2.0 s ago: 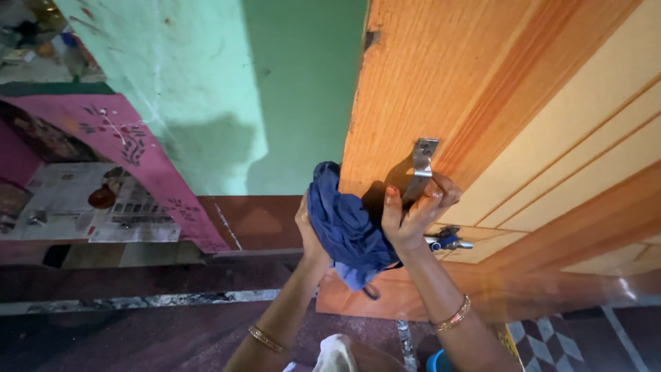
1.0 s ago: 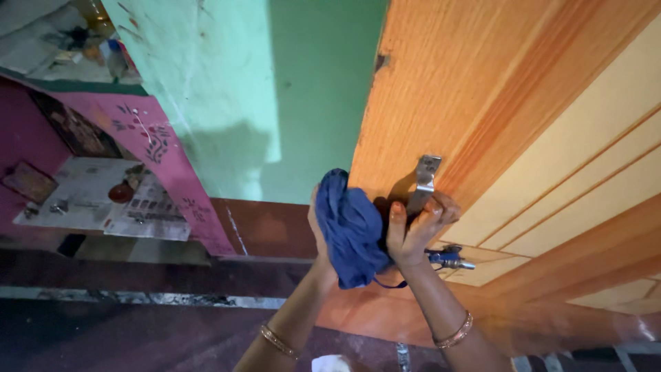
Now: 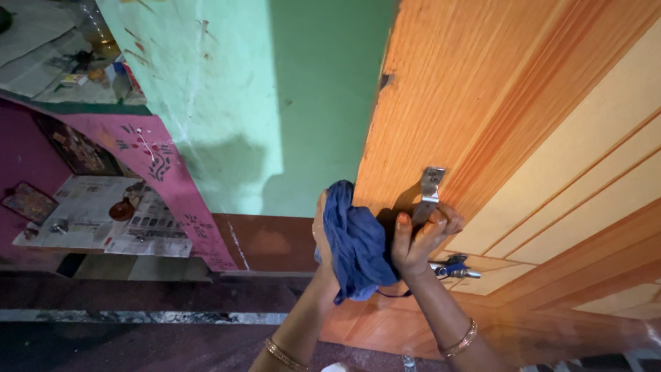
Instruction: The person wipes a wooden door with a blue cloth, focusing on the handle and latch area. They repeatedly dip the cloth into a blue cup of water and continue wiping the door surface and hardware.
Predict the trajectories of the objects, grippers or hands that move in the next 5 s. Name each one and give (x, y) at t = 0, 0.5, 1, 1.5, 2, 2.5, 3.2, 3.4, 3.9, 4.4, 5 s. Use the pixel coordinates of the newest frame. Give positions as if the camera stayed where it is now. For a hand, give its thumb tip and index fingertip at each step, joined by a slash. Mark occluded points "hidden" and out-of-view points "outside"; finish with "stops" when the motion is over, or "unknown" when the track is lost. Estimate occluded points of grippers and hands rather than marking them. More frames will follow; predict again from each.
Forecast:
blue cloth: (356, 245) (352, 245) (351, 248) (363, 265) (362, 273) (354, 284) (373, 344) (401, 347) (385, 296) (382, 301) (379, 300)
left hand: (364, 209)/(351, 200) (363, 208)/(347, 197) (353, 212)/(338, 193) (362, 247)/(373, 230) (364, 265)/(371, 242) (353, 284)/(357, 254) (356, 357)/(360, 332) outside/(375, 340) (355, 305)/(353, 277) (356, 301)/(349, 277) (361, 299)/(353, 274)
right hand: (401, 216)/(423, 214) (399, 217)/(421, 214) (395, 215)/(417, 213) (393, 219)/(414, 215) (388, 239)/(410, 235) (437, 250)/(432, 236) (386, 364)/(393, 353) (447, 354)/(451, 339) (389, 272)/(425, 264) (380, 290)/(376, 278) (386, 283)/(385, 264)

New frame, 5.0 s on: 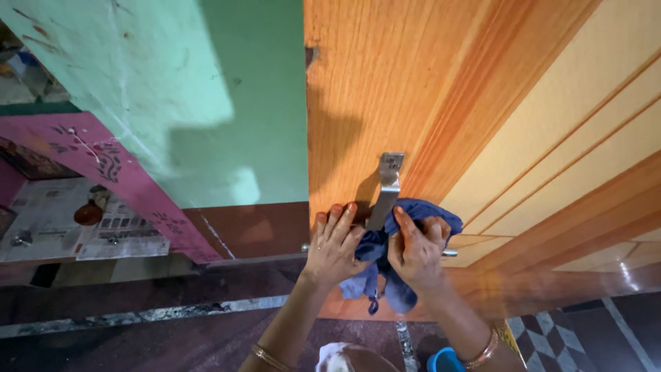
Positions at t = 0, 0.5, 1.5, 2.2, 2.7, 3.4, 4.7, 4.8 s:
blue cloth: (390, 248) (412, 220) (415, 212) (434, 220) (481, 206) (552, 205) (485, 186) (487, 193)
left hand: (369, 250)/(361, 225) (388, 241)/(374, 200) (391, 245)/(373, 212) (391, 249)/(377, 209) (486, 163)/(489, 153) (459, 133)/(437, 98) (426, 126)/(415, 96) (429, 125)/(418, 94)
right hand: (398, 230)/(397, 211) (438, 201)/(464, 180) (420, 169)/(441, 168) (480, 186)/(481, 172) (534, 175)/(549, 166) (597, 142)/(580, 118) (466, 138)/(455, 127) (463, 136)/(454, 127)

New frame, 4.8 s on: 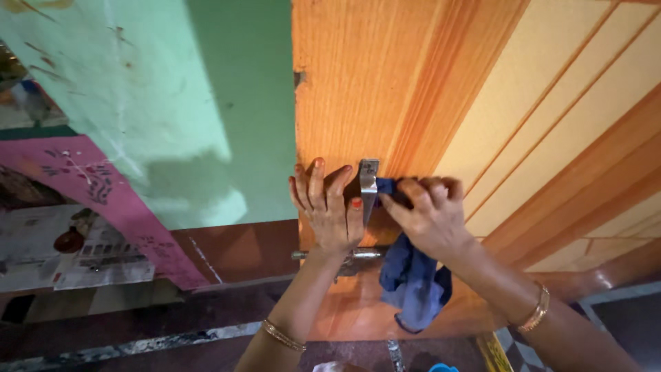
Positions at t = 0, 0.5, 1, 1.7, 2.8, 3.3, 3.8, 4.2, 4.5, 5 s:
blue cloth: (415, 262) (419, 254) (437, 240) (431, 236) (389, 243) (380, 227) (400, 289) (457, 341) outside outside
left hand: (355, 197)/(345, 167) (357, 187)/(345, 156) (359, 188)/(347, 155) (359, 194)/(351, 164) (372, 213)/(362, 187) (362, 218)/(354, 193) (377, 235)/(367, 203) (411, 303)/(405, 266) (407, 341)/(409, 332) (363, 353)/(364, 337)
right hand: (392, 205)/(382, 197) (408, 196)/(393, 183) (439, 164)/(423, 156) (439, 146)/(425, 126) (421, 154)/(411, 115) (404, 136)/(395, 89) (440, 255)/(436, 232) (534, 319)/(509, 276) (464, 329)/(468, 308) (450, 367)/(446, 343)

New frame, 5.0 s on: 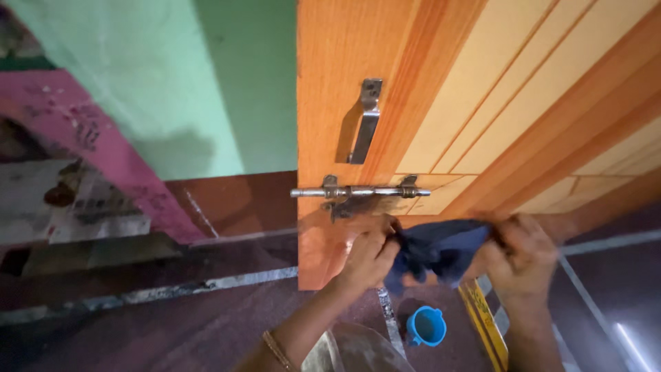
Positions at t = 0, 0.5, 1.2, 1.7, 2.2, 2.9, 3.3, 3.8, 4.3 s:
blue cloth: (434, 251) (389, 211) (254, 155) (248, 160) (249, 157) (248, 165) stops
left hand: (402, 238)/(400, 227) (317, 229)/(307, 219) (221, 100)/(194, 86) (217, 107)/(200, 96) (213, 109)/(195, 98) (224, 150)/(219, 129) (223, 151)/(218, 129) (219, 151)/(216, 130) (227, 151)/(221, 131)
right hand: (493, 237)/(490, 218) (444, 192)/(458, 178) (285, 134)/(275, 115) (279, 140)/(275, 122) (289, 147)/(284, 128) (231, 154)/(222, 133) (240, 155)/(229, 138) (231, 155)/(223, 133) (230, 153)/(223, 132)

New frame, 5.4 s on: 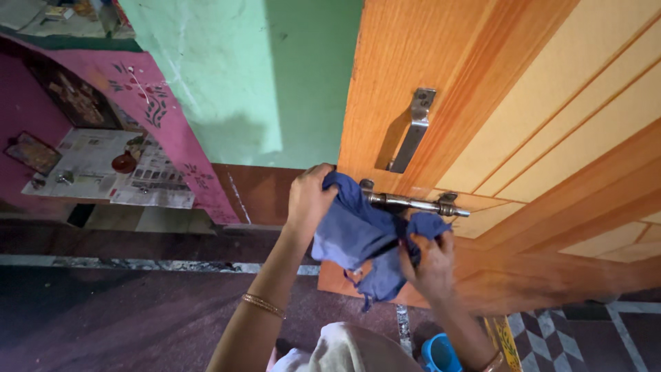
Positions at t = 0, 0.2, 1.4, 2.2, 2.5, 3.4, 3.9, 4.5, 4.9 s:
blue cloth: (372, 238) (374, 232) (385, 222) (377, 214) (379, 218) (375, 218) (382, 215) (405, 209) (394, 210)
left hand: (333, 185)/(331, 169) (327, 183)/(331, 168) (379, 195)/(380, 187) (371, 185)/(368, 176) (382, 187)/(376, 180) (372, 181)/(363, 181) (372, 184)/(364, 183) (368, 167)/(360, 167) (375, 182)/(369, 179)
right hand: (400, 244)/(410, 235) (403, 225)/(412, 212) (400, 219)/(413, 204) (380, 213)/(394, 196) (382, 214)/(396, 197) (386, 219)/(396, 196) (388, 221)/(397, 198) (382, 196)/(411, 157) (389, 214)/(393, 184)

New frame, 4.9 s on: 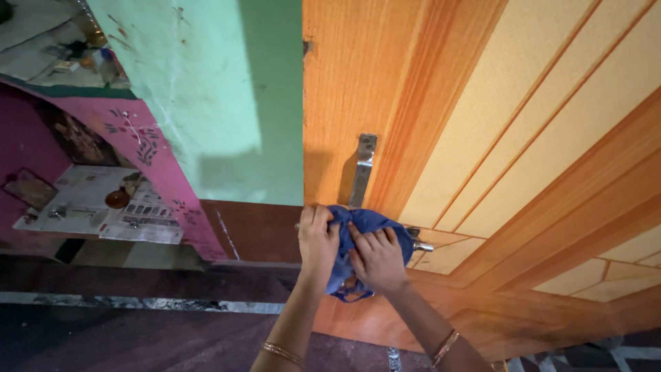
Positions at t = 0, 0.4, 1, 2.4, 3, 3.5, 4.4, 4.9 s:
blue cloth: (353, 246) (349, 236) (386, 235) (412, 211) (410, 227) (410, 230) (402, 232) (406, 236)
left hand: (335, 220)/(328, 218) (304, 196)/(295, 199) (341, 219)/(335, 213) (385, 208)/(387, 184) (388, 205)/(395, 188) (395, 220)/(409, 203) (396, 227)/(397, 216) (392, 230)/(395, 216)
right hand: (351, 251)/(353, 222) (359, 237)/(371, 202) (410, 226)/(417, 202) (418, 187)/(434, 157) (443, 219)/(474, 203) (433, 235)/(427, 216) (428, 226)/(423, 210) (440, 222)/(440, 208)

